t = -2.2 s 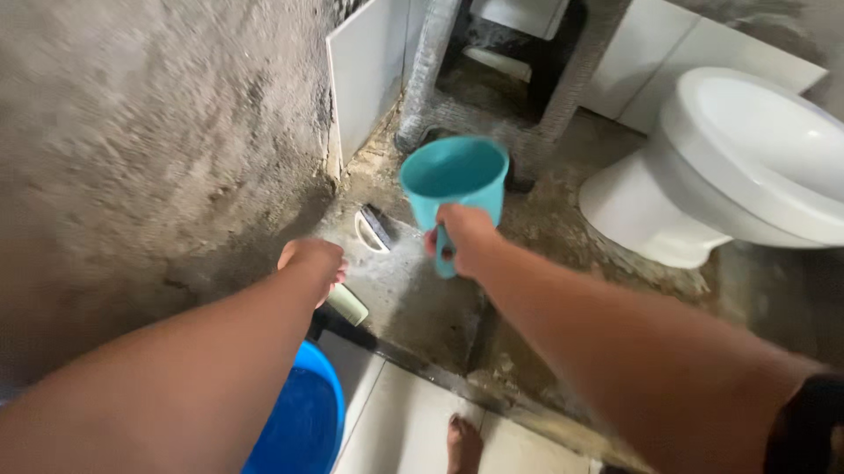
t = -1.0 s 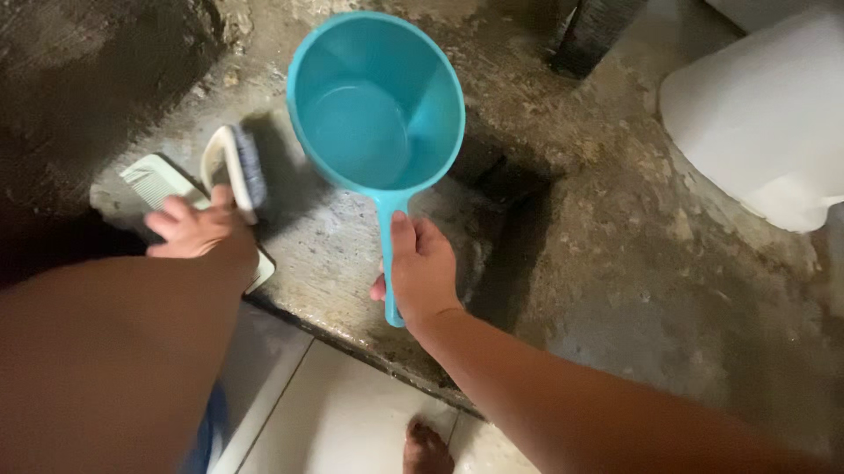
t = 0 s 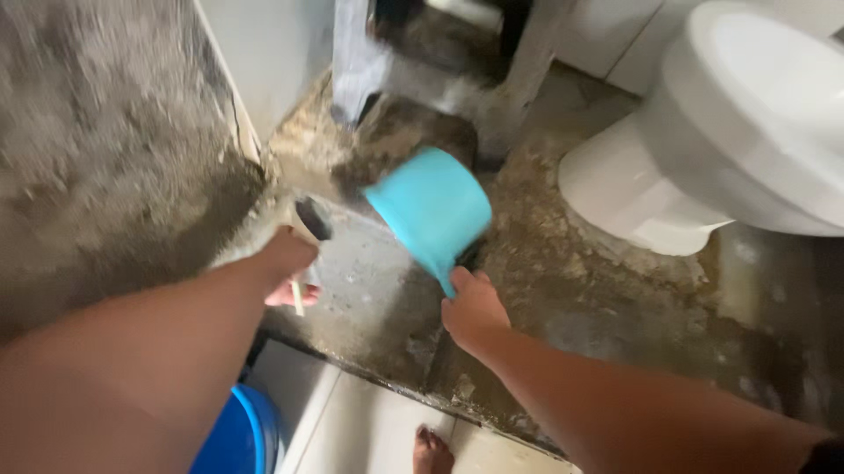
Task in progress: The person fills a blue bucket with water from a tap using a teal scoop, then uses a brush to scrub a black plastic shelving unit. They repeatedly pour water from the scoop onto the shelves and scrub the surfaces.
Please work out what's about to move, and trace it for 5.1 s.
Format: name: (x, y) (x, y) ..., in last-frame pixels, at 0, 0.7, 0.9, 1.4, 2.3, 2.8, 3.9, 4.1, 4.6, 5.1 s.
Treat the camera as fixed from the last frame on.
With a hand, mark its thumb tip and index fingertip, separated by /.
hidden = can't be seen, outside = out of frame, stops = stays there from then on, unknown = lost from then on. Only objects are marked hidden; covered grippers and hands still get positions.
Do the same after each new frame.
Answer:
teal plastic water scoop: (430, 208) (566, 239) (562, 230) (585, 158) (571, 147) (590, 158) (654, 282) (642, 328) (659, 351) (637, 359)
cream scrub brush: (309, 224) (753, 95) outside outside outside outside outside outside outside outside
pale green flat plastic tray: (299, 287) (564, 204) (600, 159) outside outside hidden outside hidden hidden hidden
left hand: (317, 256)/(304, 238) (580, 187)/(582, 158) (617, 143)/(617, 129) outside outside outside outside outside outside outside
right hand: (446, 299)/(451, 282) (628, 255)/(609, 275) (646, 214)/(639, 229) (715, 95)/(725, 117) (729, 53)/(736, 84) (736, 68)/(745, 93) (812, 278)/(821, 291) (772, 349)/(783, 359) (753, 380)/(749, 393) (747, 395)/(739, 419)

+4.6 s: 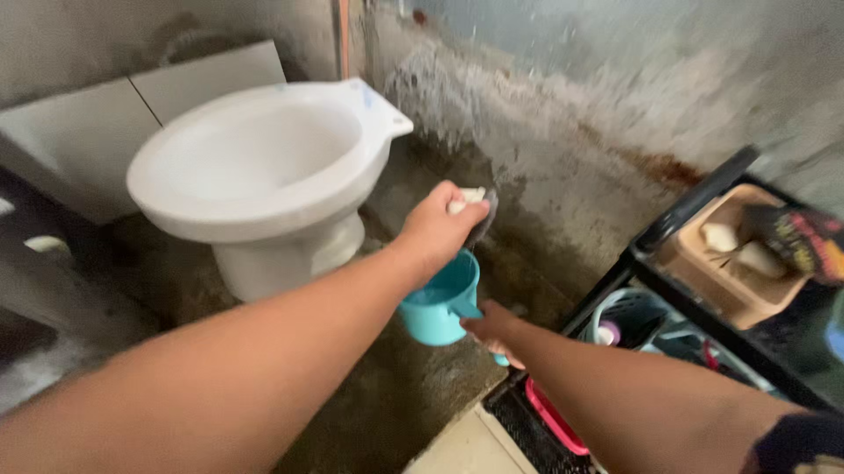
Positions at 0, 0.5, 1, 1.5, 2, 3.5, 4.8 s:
teal plastic water scoop: (440, 303) (520, 409) stops
cream scrub brush: (475, 213) (464, 210) (509, 161) outside outside outside outside
black printed sachet: (798, 241) (798, 241) (798, 241) (798, 241) (798, 241) hidden outside
dark green soap dish: (828, 336) (828, 336) (828, 336) outside outside outside outside
left hand: (484, 204)/(466, 211) (479, 213)/(456, 206) (523, 224)/(519, 197) outside outside (778, 291)/(781, 264) outside
right hand: (460, 321)/(473, 317) (474, 320)/(488, 336) (529, 144)/(509, 179) outside outside outside outside

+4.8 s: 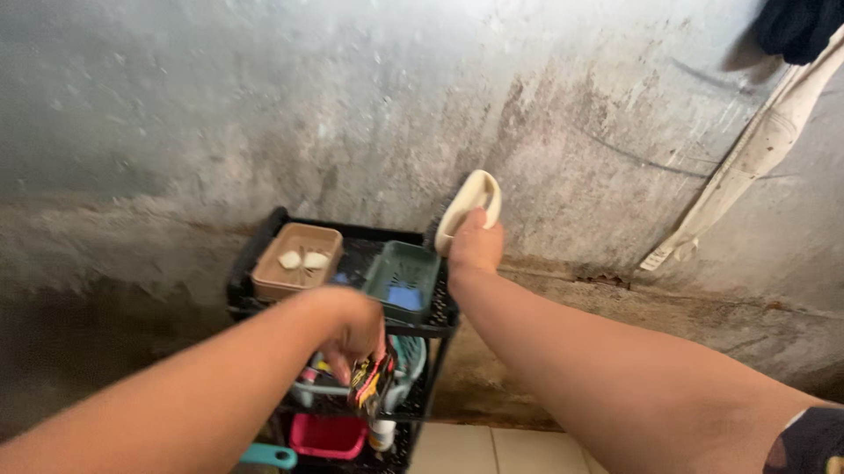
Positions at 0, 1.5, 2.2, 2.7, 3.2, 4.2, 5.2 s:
cream scrub brush: (467, 211) (159, 327) hidden hidden hidden hidden (438, 210)
dark green soap dish: (401, 280) (401, 280) (401, 280) (401, 280) (401, 280) (401, 280) (411, 299)
left hand: (374, 354)/(382, 357) (88, 401)/outside unknown
right hand: (479, 208)/(475, 211) (190, 314)/(180, 309) unknown

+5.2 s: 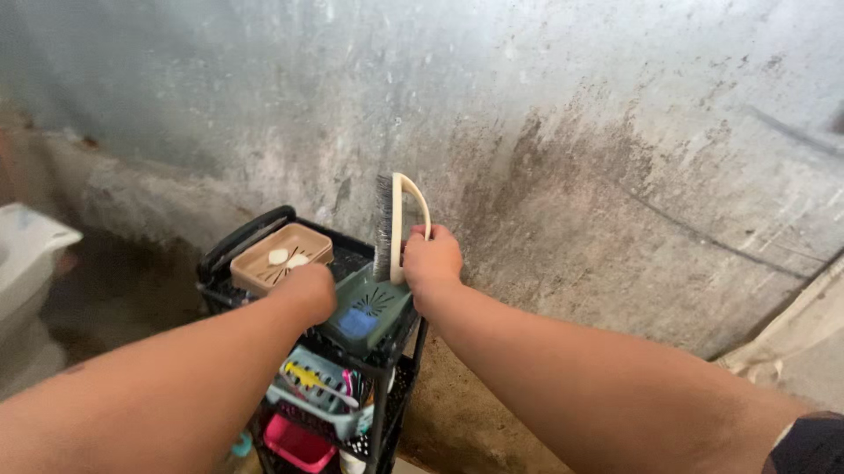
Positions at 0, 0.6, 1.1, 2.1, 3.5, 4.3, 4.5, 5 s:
teal plastic water scoop: (241, 445) (241, 445) (241, 445) (241, 445) (241, 445) (241, 445) (241, 445) outside
cream scrub brush: (401, 226) (363, 212) (327, 246) (98, 355) outside outside outside outside
dark green soap dish: (365, 309) (247, 219) (203, 224) outside outside stops
tan soap dish: (281, 258) (281, 258) (264, 243) (11, 408) outside stops
left hand: (322, 295)/(320, 295) (205, 216)/(203, 226) (166, 227)/(165, 235) outside outside outside (97, 399)/(125, 410) (125, 360)/(147, 367)
right hand: (414, 234)/(412, 231) (366, 232)/(361, 227) (321, 266)/(322, 264) (109, 374)/(132, 360) outside outside outside/(22, 361) outside

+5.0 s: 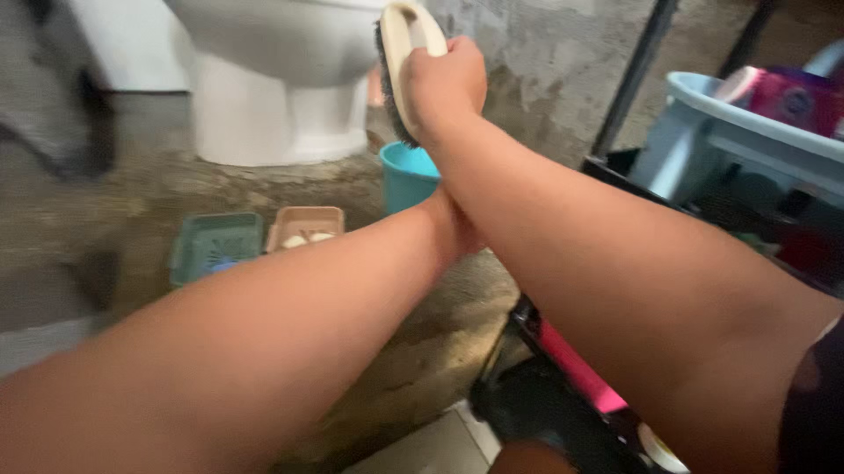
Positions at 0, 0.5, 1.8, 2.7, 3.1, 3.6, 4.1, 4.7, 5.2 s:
teal plastic water scoop: (410, 178) (174, 89) hidden outside outside outside outside outside (71, 97)
cream scrub brush: (409, 68) (217, 26) hidden hidden hidden hidden hidden outside (262, 117)
left hand: (499, 169)/(511, 190) (197, 119)/(204, 158) unknown
right hand: (421, 56)/(433, 55) outside/(253, 13) unknown

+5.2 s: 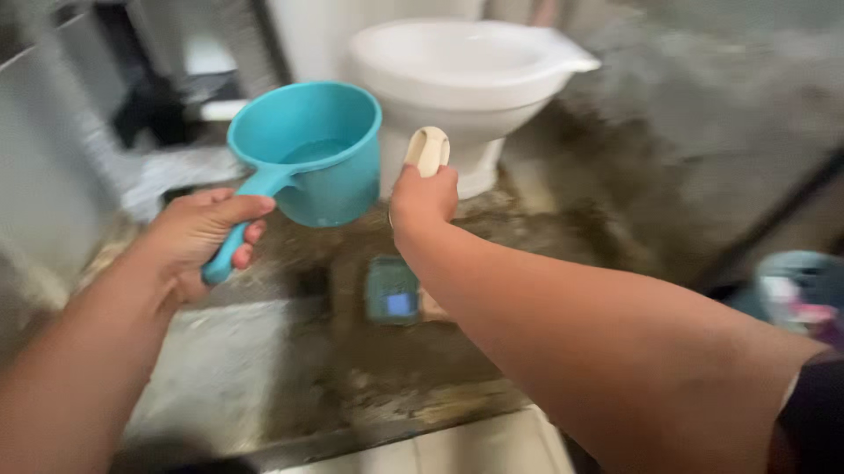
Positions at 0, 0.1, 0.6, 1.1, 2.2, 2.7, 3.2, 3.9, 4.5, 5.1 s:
teal plastic water scoop: (310, 151) (414, 98) outside outside outside outside outside outside outside outside
cream scrub brush: (425, 158) (508, 137) outside outside outside outside outside outside outside outside
left hand: (266, 205)/(255, 207) (367, 156)/(355, 162) outside/(794, 73) outside (843, 189)/(800, 152) (827, 190)/(790, 152) (827, 194)/(787, 157) (832, 198)/(794, 160) (820, 193)/(782, 160) (840, 203)/(794, 167)
right hand: (409, 168)/(431, 171) (497, 139)/(515, 148) outside outside outside outside outside outside outside outside

